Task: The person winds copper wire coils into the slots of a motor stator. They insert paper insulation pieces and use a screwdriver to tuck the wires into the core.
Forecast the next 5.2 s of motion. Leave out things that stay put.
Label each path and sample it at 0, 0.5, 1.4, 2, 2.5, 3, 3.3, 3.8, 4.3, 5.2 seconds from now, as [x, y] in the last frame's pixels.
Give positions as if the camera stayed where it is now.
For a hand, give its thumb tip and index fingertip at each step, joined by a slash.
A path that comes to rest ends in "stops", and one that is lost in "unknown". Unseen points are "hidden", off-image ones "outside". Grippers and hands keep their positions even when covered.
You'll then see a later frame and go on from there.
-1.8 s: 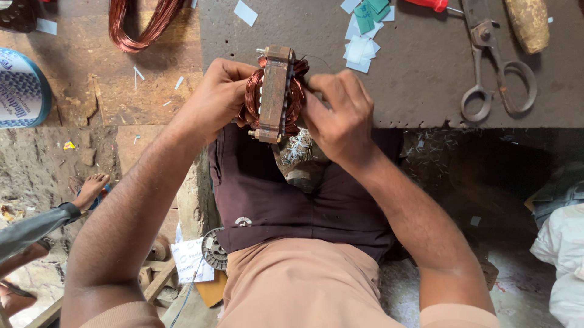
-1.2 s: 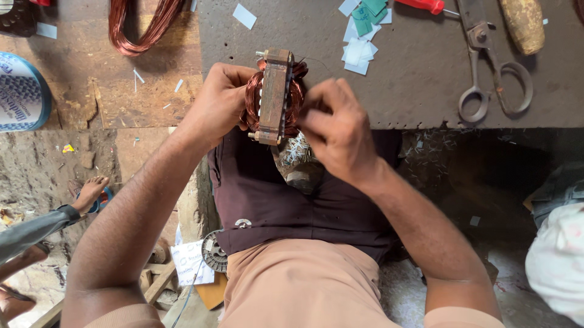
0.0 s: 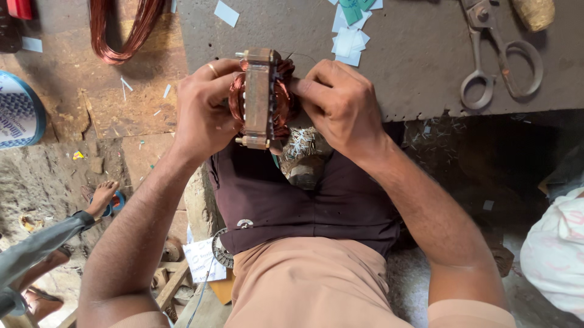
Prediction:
left hand: [248, 104]/[255, 81] [245, 110]/[258, 87] [258, 81]/[253, 56] [271, 76]/[274, 49] [243, 94]/[258, 98] [251, 100]/[264, 100] [254, 101]/[258, 83] [250, 106]/[260, 79] [252, 103]/[262, 88] [263, 85]/[259, 52]
right hand: [299, 90]/[298, 86] [296, 88]/[297, 80] [288, 100]/[296, 84] [288, 97]/[303, 92] [324, 84]/[304, 73] [290, 108]/[303, 99] [284, 104]/[296, 92] [300, 93]/[299, 87] [294, 94]/[295, 83] [290, 107]/[300, 86]

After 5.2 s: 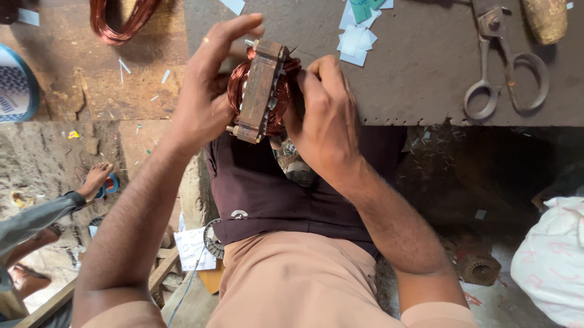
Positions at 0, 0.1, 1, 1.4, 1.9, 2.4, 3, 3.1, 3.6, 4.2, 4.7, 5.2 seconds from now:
motor stator with copper windings: [259, 91] [256, 90] [267, 91] [272, 88] [272, 88] [272, 88] [274, 90] [274, 91] [273, 89] stops
small pale insulation paper piece: hidden hidden [355, 53] [350, 120] [317, 179] [317, 97] hidden hidden hidden hidden hidden hidden
left hand: [260, 73]/[258, 38] [268, 75]/[273, 40] [265, 72]/[273, 33] [218, 117]/[201, 118] [310, 182]/[314, 168] [173, 97]/[179, 100] [283, 72]/[280, 46] [282, 73]/[279, 50] [269, 78]/[275, 40] [282, 73]/[273, 39] [265, 73]/[278, 44] [254, 70]/[248, 29]
right hand: [287, 98]/[299, 77] [286, 97]/[301, 77] [353, 75]/[353, 60] [348, 130]/[357, 116] [322, 183]/[328, 170] [330, 108]/[333, 100] [310, 90]/[310, 84] [310, 90]/[308, 83] [307, 80]/[307, 80] [291, 88]/[314, 83] [298, 71]/[318, 64] [308, 68]/[311, 57]

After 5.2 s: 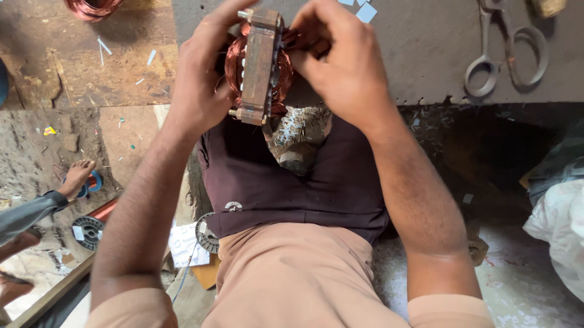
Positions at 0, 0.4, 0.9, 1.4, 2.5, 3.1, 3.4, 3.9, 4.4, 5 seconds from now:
motor stator with copper windings: [258, 67] [261, 59] [267, 50] [274, 53] [201, 84] [255, 56] [265, 50] [277, 50] [277, 52] [243, 66]
left hand: [242, 45]/outside [277, 82]/[237, 41] [264, 23]/[260, 17] [284, 23]/[274, 19] [210, 115]/[151, 52] [228, 38]/outside [247, 23]/outside [258, 19]/outside [254, 21]/outside [132, 14]/outside
right hand: [298, 45]/[302, 31] [279, 123]/[282, 104] [240, 124]/[244, 103] [242, 122]/[241, 105] [245, 143]/[245, 134] [264, 112]/[247, 107] [249, 115]/[246, 97] [244, 101]/[256, 95] [260, 112]/[245, 107] [258, 115]/[270, 97]

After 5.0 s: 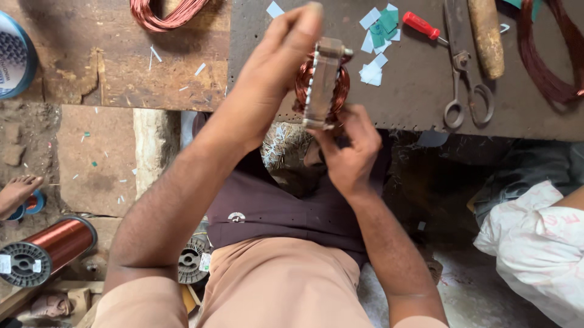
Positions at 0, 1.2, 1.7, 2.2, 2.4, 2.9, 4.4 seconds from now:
motor stator with copper windings: [323, 84] [325, 76] [325, 76] [332, 76] [323, 91] [324, 90] [318, 83]
left hand: [309, 36]/[318, 6] [299, 115]/[276, 58] [302, 111]/[291, 57] [304, 118]/[305, 103] [307, 109]/[308, 98] [304, 68]/[304, 96] [295, 61]/[302, 86]
right hand: [310, 124]/[324, 111] [361, 105]/[356, 79] [381, 75]/[373, 55] [336, 119]/[340, 109] [342, 102]/[338, 94] [343, 100]/[345, 75] [340, 85]/[342, 74]

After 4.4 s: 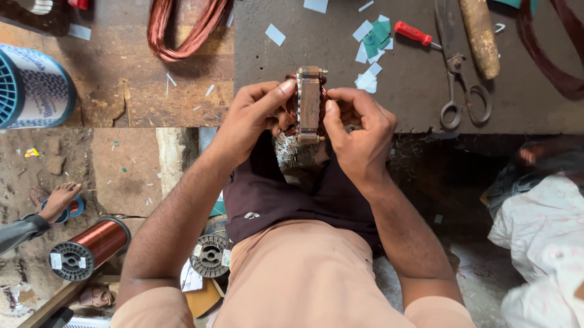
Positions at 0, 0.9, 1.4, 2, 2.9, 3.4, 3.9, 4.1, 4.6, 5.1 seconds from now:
motor stator with copper windings: [308, 104] [303, 91] [281, 74] [292, 92] [299, 97] [291, 84] [312, 91] [313, 93] [320, 94] [312, 82]
red-handled screwdriver: [418, 36] [398, 31] [362, 149] [304, 140] [293, 135] [285, 131] [315, 138] [312, 127] [311, 122] [314, 127]
left hand: [286, 84]/[295, 105] [312, 164]/[329, 119] [286, 63]/[263, 46] [302, 88]/[273, 58] [301, 70]/[298, 66] [293, 55]/[295, 50] [331, 72]/[306, 48] [329, 81]/[308, 62] [340, 71]/[333, 46] [323, 58]/[302, 43]
right hand: [330, 103]/[332, 93] [413, 48]/[407, 15] [351, 144]/[361, 133] [311, 153]/[307, 136] [252, 167]/[271, 168] [266, 177]/[296, 186] [313, 181]/[331, 191] [308, 157]/[317, 171] [277, 171]/[302, 172] [291, 183]/[323, 187]

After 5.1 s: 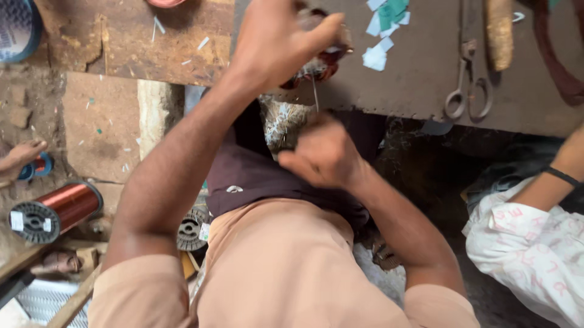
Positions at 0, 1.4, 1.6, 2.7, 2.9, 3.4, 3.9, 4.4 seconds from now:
motor stator with copper windings: [319, 50] [306, 69] stops
red-handled screwdriver: [317, 100] [427, 53] [431, 63] stops
small copper wire coil: hidden hidden [274, 158] [328, 188] [324, 186] [338, 158] [322, 147] [392, 145]
right hand: [285, 157]/[317, 165] [413, 70]/[412, 70] [348, 161]/[335, 130] [406, 200]/[388, 197] [412, 185]/[393, 195] [392, 160]/[380, 156] [305, 166]/[311, 152] [365, 156]/[371, 153]

